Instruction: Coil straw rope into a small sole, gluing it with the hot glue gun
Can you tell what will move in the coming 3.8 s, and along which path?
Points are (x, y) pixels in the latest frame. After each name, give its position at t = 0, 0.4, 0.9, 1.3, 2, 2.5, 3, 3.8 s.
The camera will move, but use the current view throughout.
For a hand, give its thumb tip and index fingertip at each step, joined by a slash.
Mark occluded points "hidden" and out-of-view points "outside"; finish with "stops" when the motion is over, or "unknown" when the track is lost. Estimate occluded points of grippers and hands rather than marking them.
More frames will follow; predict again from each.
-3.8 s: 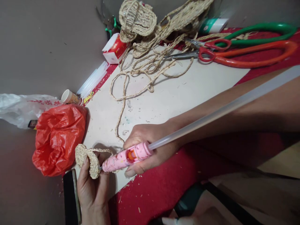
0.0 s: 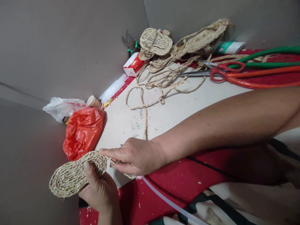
small coiled straw sole: (78, 174) (78, 176) (77, 179) (79, 176) (86, 171) (104, 168) (108, 160) (116, 168)
loose straw rope: (146, 121) (146, 122) (145, 123) (145, 121) (148, 118) (145, 110) (142, 113) (142, 115)
left hand: (88, 162)/(79, 162) (93, 163)/(84, 162) (93, 163)/(79, 165) (92, 161)/(77, 162) (106, 155)/(103, 153) (75, 160)/(76, 153) (104, 162)/(87, 153) (112, 159)/(107, 150)
right hand: (115, 167)/(100, 153) (115, 167)/(101, 151) (115, 169)/(105, 155) (113, 165)/(118, 164) (108, 153)/(113, 152) (112, 152)/(116, 148) (116, 149)/(117, 145) (118, 156)/(120, 157)

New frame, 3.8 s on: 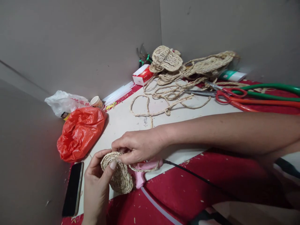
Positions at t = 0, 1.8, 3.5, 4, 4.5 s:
small coiled straw sole: (118, 173) (90, 171) (107, 179) (108, 178) (111, 179)
pink hot glue gun: (142, 171) (149, 122) hidden hidden hidden
loose straw rope: (151, 121) (139, 120) stops
left hand: (113, 162)/(108, 152) (82, 155)/(79, 149) (99, 155)/(94, 152) (102, 156)/(94, 154) (106, 158)/(97, 156)
right hand: (122, 160)/(123, 161) (149, 144)/(127, 122) unknown

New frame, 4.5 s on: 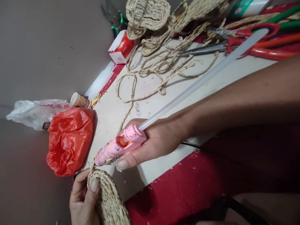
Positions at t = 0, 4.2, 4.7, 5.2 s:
small coiled straw sole: (109, 200) (101, 187) stops
left hand: (95, 179)/(88, 172) (83, 172)/(83, 165) stops

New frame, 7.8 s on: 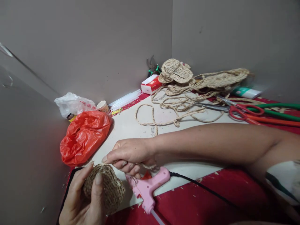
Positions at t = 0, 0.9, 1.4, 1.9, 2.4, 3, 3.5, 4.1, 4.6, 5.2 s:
small coiled straw sole: (106, 186) (102, 189) (100, 187) (102, 187) (105, 185) (105, 185) (108, 187) (107, 188) (104, 189) (104, 187)
loose straw rope: (156, 130) (152, 134) (150, 137) (150, 136) (151, 136) (151, 136) (151, 136) (153, 137) (150, 137) (151, 139)
left hand: (101, 176)/(89, 167) (90, 172)/(79, 166) (86, 169)/(77, 163) (88, 169)/(79, 163) (92, 167)/(87, 158) (94, 166)/(88, 159) (96, 168)/(90, 160) (96, 166)/(90, 161) (91, 165)/(88, 161) (93, 163)/(89, 159)
right hand: (100, 166)/(121, 159) (105, 165)/(116, 170) (109, 167)/(111, 166) (110, 172)/(108, 167) (108, 170)/(107, 166) (111, 169)/(106, 164) (110, 168)/(110, 169) (113, 171)/(112, 174) (113, 176)/(113, 179) (114, 175)/(114, 178)

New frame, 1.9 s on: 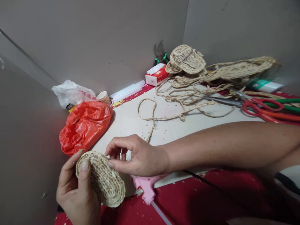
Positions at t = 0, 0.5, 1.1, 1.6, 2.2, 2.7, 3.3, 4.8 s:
small coiled straw sole: (102, 179) (105, 177) (105, 176) (107, 178) (107, 180) (104, 180) (104, 179) (103, 169)
loose straw rope: (152, 129) (154, 129) (155, 129) (156, 128) (159, 129) (153, 130) (155, 132) (154, 133)
left hand: (87, 161)/(78, 154) (92, 159)/(86, 149) (94, 157)/(88, 150) (96, 160)/(90, 152) (95, 157)/(89, 153) (91, 157)/(87, 152) (93, 154)/(89, 150) (92, 156)/(93, 152)
right hand: (110, 165)/(109, 160) (108, 163)/(108, 158) (111, 161)/(107, 156) (111, 160)/(110, 162) (113, 164)/(113, 167) (114, 168)/(113, 171) (115, 168)/(114, 171) (111, 169)/(112, 158)

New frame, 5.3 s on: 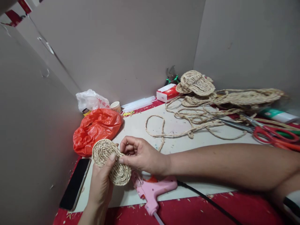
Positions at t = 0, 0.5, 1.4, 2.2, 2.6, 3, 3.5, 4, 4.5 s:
small coiled straw sole: (112, 162) (104, 162) (121, 172) (114, 164) (104, 159) (104, 155) (107, 160) stops
loose straw rope: (162, 143) (160, 139) (167, 137) (154, 159) (161, 136) (163, 135) stops
left hand: (113, 154)/(111, 144) (107, 152)/(107, 145) (126, 163)/(123, 153) (118, 155)/(118, 148) (103, 154)/(103, 144) (110, 151)/(105, 143) (110, 155)/(108, 146) (111, 154)/(109, 146) (111, 154)/(108, 149)
right hand: (119, 165)/(123, 154) (120, 150)/(115, 150) (121, 150)/(112, 147) (119, 139)/(120, 147) (122, 158)/(121, 159) (119, 153)/(116, 148) (120, 153)/(120, 153) (118, 150)/(119, 151) (119, 150)/(120, 151)

